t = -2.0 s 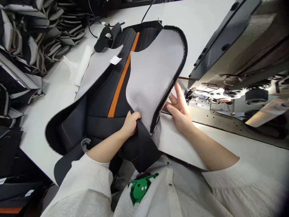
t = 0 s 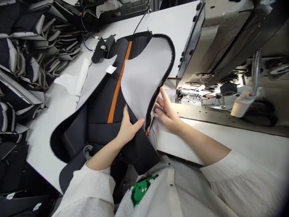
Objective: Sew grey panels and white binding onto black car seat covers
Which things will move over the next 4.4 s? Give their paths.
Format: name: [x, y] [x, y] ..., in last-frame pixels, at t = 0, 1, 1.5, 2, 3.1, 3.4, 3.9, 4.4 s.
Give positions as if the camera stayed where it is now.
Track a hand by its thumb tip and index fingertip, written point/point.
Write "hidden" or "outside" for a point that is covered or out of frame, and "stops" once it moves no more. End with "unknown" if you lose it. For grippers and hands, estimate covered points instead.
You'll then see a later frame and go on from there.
black and grey car seat cover with orange stripe: [117, 104] [100, 117] [105, 120] [127, 127] [136, 121] [137, 122] [136, 121] [136, 117]
left hand: [145, 119]/[134, 102] [126, 96]/[126, 102] [125, 103]/[132, 103] [154, 119]/[160, 113] [176, 106]/[181, 102] [175, 106]/[180, 101] [178, 104]/[181, 102] [180, 102]/[178, 102]
right hand: [155, 110]/[160, 87] [150, 136]/[155, 143] [145, 136]/[140, 133] [170, 117]/[166, 114] [185, 115]/[179, 112] [185, 114]/[179, 110] [187, 113]/[180, 108] [188, 114]/[180, 107]

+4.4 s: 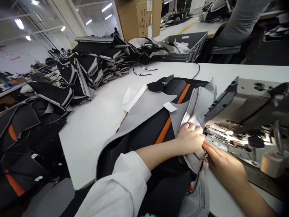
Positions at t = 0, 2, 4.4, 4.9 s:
black and grey car seat cover with orange stripe: [156, 136] [192, 164] [187, 161] [187, 161]
left hand: [203, 139]/[200, 138] [202, 164]/[203, 166] unknown
right hand: [209, 154]/[201, 144] outside unknown

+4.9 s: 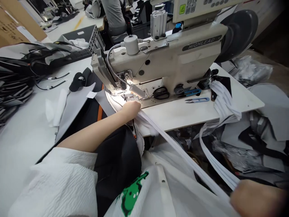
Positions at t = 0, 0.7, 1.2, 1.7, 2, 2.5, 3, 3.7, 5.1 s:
black and grey car seat cover with orange stripe: [97, 118] [90, 115] [95, 102] [96, 106] [98, 108] [100, 104] [99, 104] [93, 110] [88, 106]
white striped binding strip: [185, 156] [156, 135] [142, 119] [140, 121] [140, 123] [138, 124] [137, 124] [138, 123] [141, 119]
left hand: [133, 109]/[136, 111] [127, 120]/[126, 108] [128, 109]/[119, 110] [126, 111]/[125, 103] [123, 108]/[128, 104] [122, 106]/[128, 104] [122, 106]/[127, 102] [121, 108]/[126, 109] [123, 102]/[126, 102]

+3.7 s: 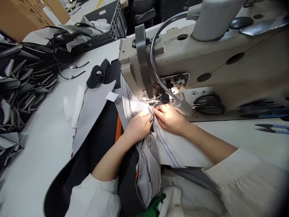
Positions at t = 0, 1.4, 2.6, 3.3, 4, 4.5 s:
black and grey car seat cover with orange stripe: [112, 130] [109, 123] [108, 128] [108, 118] [119, 133] [104, 123]
white striped binding strip: [166, 145] [171, 140] [171, 144] [170, 142] [178, 154] [183, 149]
left hand: [146, 120]/[151, 120] [148, 112]/[152, 111] [152, 119]/[150, 120] [149, 107]/[147, 114] [163, 186]/[148, 187] [124, 124]/[120, 128]
right hand: [158, 116]/[151, 109] [158, 112]/[157, 112] [155, 115]/[152, 112] [156, 110]/[152, 108] [161, 133]/[163, 136] [184, 138]/[178, 128]

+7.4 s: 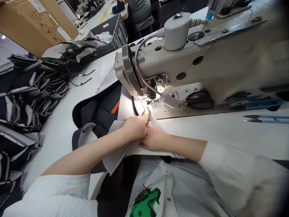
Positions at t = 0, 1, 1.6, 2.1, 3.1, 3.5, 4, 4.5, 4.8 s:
black and grey car seat cover with orange stripe: [111, 115] [108, 119] [109, 122] [109, 118] [105, 116] [106, 113] [109, 115] stops
white striped binding strip: [160, 130] [162, 135] [164, 140] [164, 135] [170, 135] [175, 147] [175, 147] [164, 134] [164, 137]
left hand: [144, 127]/[147, 113] [145, 113]/[145, 111] [146, 115]/[147, 114] [148, 111]/[148, 111] [122, 114]/[129, 114] [129, 112]/[132, 116] [143, 127]/[149, 120] [145, 130]/[148, 118] [145, 131]/[148, 118]
right hand: [143, 146]/[143, 144] [157, 113]/[151, 113] [158, 113]/[153, 115] [154, 109]/[150, 107] [156, 112]/[159, 115] [136, 124]/[136, 124] [146, 155]/[143, 153] [155, 108]/[154, 109] [153, 111]/[150, 109]

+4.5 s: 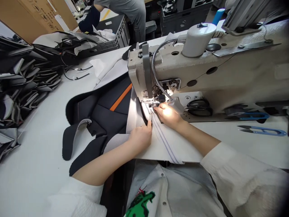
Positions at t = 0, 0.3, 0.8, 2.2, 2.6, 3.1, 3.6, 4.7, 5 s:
white striped binding strip: [165, 139] [165, 141] [166, 141] [167, 139] [167, 140] [168, 146] [168, 142] stops
left hand: [146, 133]/[149, 121] [146, 134]/[149, 121] [148, 127]/[150, 115] [148, 118]/[149, 112] [139, 130]/[140, 118] [150, 140]/[152, 141] [147, 135]/[150, 120] [147, 114]/[148, 111] [146, 114]/[148, 105]
right hand: [157, 111]/[155, 112] [154, 115]/[151, 112] [157, 114]/[151, 110] [155, 114]/[150, 111] [155, 114]/[150, 111] [145, 117]/[145, 119] [156, 120]/[161, 125] [155, 115]/[151, 111] [155, 115]/[151, 110]

